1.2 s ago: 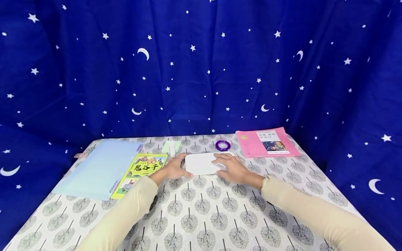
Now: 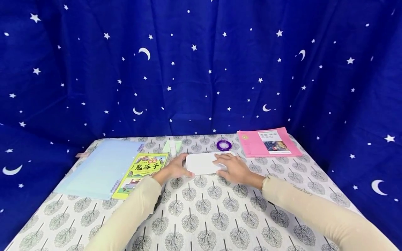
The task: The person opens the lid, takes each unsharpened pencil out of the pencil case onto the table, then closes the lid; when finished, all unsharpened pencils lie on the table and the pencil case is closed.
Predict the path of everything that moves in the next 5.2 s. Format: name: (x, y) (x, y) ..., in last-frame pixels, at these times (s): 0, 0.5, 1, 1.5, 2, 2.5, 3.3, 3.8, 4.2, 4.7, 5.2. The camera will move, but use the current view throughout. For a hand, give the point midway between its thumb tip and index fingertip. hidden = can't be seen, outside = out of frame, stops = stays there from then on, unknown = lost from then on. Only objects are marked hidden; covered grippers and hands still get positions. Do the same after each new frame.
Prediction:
white pencil case: (211, 163) (211, 163) (211, 163) (212, 163) (211, 163) (211, 162) (212, 158) stops
right hand: (221, 167) (221, 167) (221, 167) (221, 167) (222, 166) (225, 159) (236, 150) (234, 156) (234, 156) (234, 155) (232, 158)

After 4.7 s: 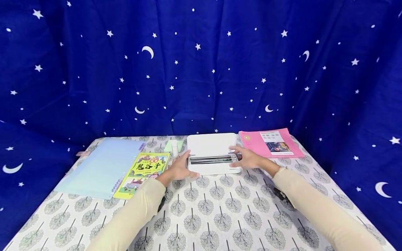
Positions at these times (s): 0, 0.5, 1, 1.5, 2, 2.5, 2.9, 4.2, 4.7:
black patterned pencil: hidden hidden (214, 159) (214, 158) (213, 156) (217, 166) (217, 178) stops
right hand: (236, 156) (234, 158) (231, 160) (230, 160) (233, 159) (237, 167) (238, 178) (235, 169) (231, 159)

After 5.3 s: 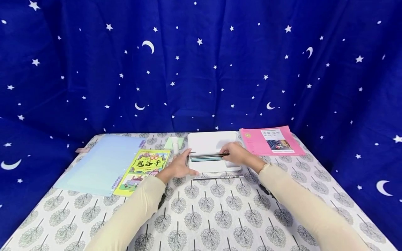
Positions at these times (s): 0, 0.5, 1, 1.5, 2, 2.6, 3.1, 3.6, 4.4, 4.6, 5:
black pencil: (214, 155) (214, 156) (218, 154) (222, 165) (220, 179) stops
right hand: (228, 157) (228, 157) (231, 155) (241, 165) (239, 178) (237, 182) (236, 180) (228, 161) stops

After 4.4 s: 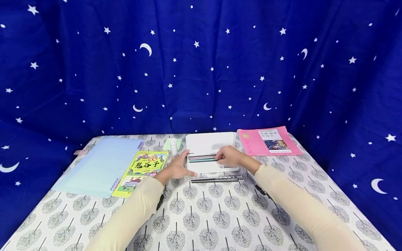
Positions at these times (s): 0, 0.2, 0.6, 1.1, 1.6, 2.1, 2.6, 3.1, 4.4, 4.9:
dark blue pencil: hidden hidden hidden (212, 161) (212, 159) (214, 164) (216, 179) (218, 184) stops
right hand: (224, 162) (223, 162) (223, 162) (221, 163) (222, 161) (227, 164) (232, 180) (232, 187) (225, 161) (224, 162)

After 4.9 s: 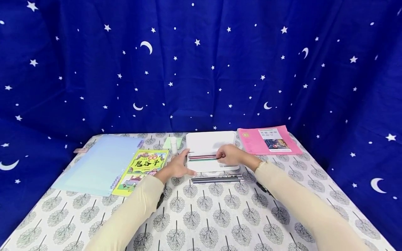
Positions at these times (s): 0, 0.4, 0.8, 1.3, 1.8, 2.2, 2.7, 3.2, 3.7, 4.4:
teal pencil: (212, 160) (212, 160) (212, 159) (212, 156) (214, 173) (219, 183) stops
right hand: (224, 161) (224, 161) (224, 161) (227, 160) (234, 175) (234, 184) (233, 185) (233, 183) (232, 175) (227, 158)

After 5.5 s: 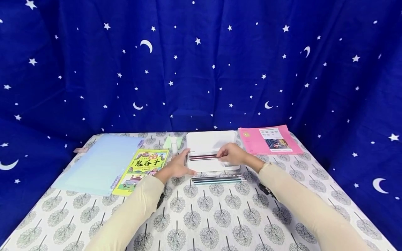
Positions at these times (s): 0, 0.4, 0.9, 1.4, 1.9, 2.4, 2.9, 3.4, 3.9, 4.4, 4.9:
dark green pencil: (213, 158) (213, 158) (216, 170) (218, 181) (219, 185) stops
right hand: (225, 160) (228, 160) (233, 172) (237, 182) (235, 184) (235, 185) (233, 179) (227, 162) (226, 162) stops

